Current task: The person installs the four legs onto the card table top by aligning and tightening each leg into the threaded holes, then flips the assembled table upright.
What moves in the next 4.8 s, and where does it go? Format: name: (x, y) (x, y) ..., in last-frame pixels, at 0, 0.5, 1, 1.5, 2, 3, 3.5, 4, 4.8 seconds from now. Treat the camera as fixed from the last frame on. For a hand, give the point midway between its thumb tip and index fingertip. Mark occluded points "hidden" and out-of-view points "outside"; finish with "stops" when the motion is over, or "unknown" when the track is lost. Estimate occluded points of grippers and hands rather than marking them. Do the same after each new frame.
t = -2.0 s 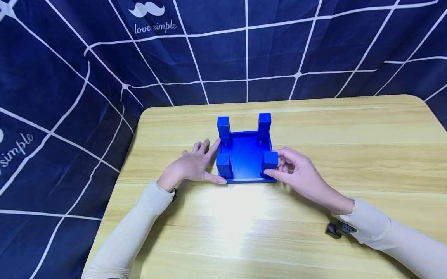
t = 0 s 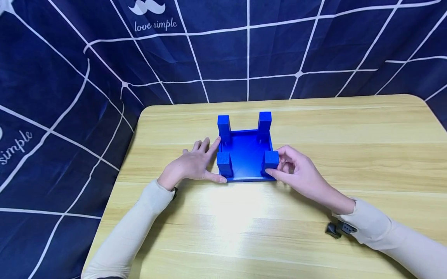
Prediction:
right hand: (278, 167) (277, 166) (274, 165) (278, 169) (278, 168) (288, 163) (285, 151) (280, 148) (278, 145)

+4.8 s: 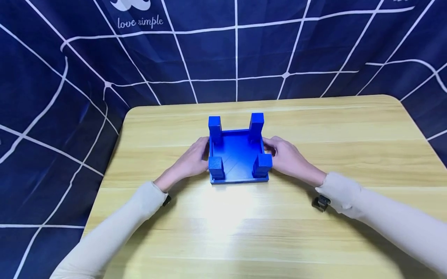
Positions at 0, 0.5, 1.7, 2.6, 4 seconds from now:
blue square table top: (237, 156) (238, 153) (252, 138) (254, 147) (255, 153)
left hand: (222, 148) (221, 144) (221, 148) (227, 146) (232, 151)
right hand: (267, 146) (270, 145) (284, 143) (288, 145) (293, 149)

